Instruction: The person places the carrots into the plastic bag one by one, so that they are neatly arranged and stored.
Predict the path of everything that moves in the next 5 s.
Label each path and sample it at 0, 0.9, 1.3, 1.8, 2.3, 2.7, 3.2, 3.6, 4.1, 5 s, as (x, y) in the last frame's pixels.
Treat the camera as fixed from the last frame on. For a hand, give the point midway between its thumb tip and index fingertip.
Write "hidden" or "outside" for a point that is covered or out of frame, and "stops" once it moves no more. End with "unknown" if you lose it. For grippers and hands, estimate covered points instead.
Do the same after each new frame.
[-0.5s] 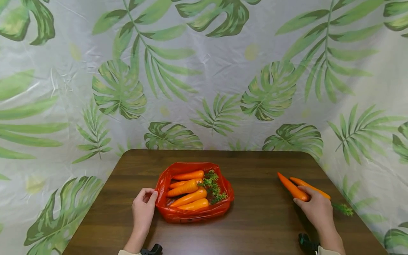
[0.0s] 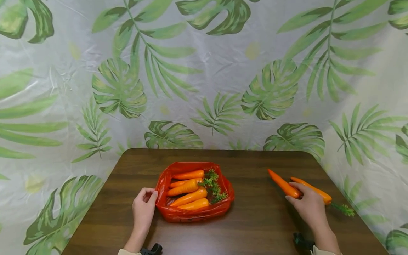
thick dark orange carrot: (285, 186) (260, 171) (247, 168) (229, 168) (212, 173) (200, 181) (191, 190) (188, 195) (186, 198) (189, 198)
right hand: (289, 189) (266, 176) (254, 172) (236, 172) (221, 176) (210, 183) (202, 190) (199, 193) (197, 193) (202, 190)

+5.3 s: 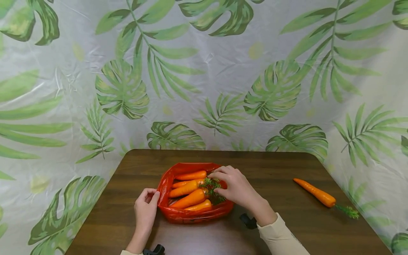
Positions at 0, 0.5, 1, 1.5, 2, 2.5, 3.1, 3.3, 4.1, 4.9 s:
slender light orange carrot: (316, 193) (316, 193) (316, 193) (316, 193) (316, 193) (316, 193) (315, 189) (315, 189) (312, 191) (304, 190)
right hand: (214, 184) (237, 177) (256, 178) (278, 182) (291, 183) (306, 185) (320, 189) (319, 190) (319, 196) (313, 196)

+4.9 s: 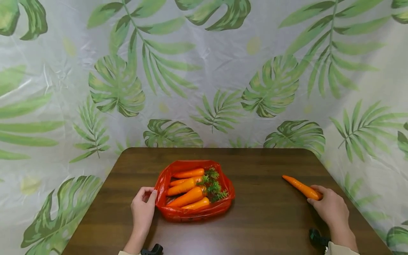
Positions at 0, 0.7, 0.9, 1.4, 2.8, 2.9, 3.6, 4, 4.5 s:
slender light orange carrot: (303, 188) (297, 185) (294, 182) (285, 174) (240, 171) (237, 171) (215, 169) (202, 168) (193, 167)
right hand: (310, 192) (304, 189) (301, 186) (292, 179) (248, 172) (245, 172) (226, 169) (214, 167) (204, 166)

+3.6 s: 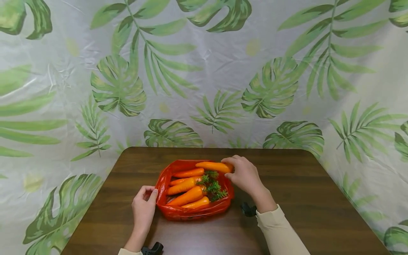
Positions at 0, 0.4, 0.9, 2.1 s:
slender light orange carrot: (215, 166) (204, 166) (194, 166) (187, 174)
right hand: (225, 169) (214, 167) (204, 166) (195, 170)

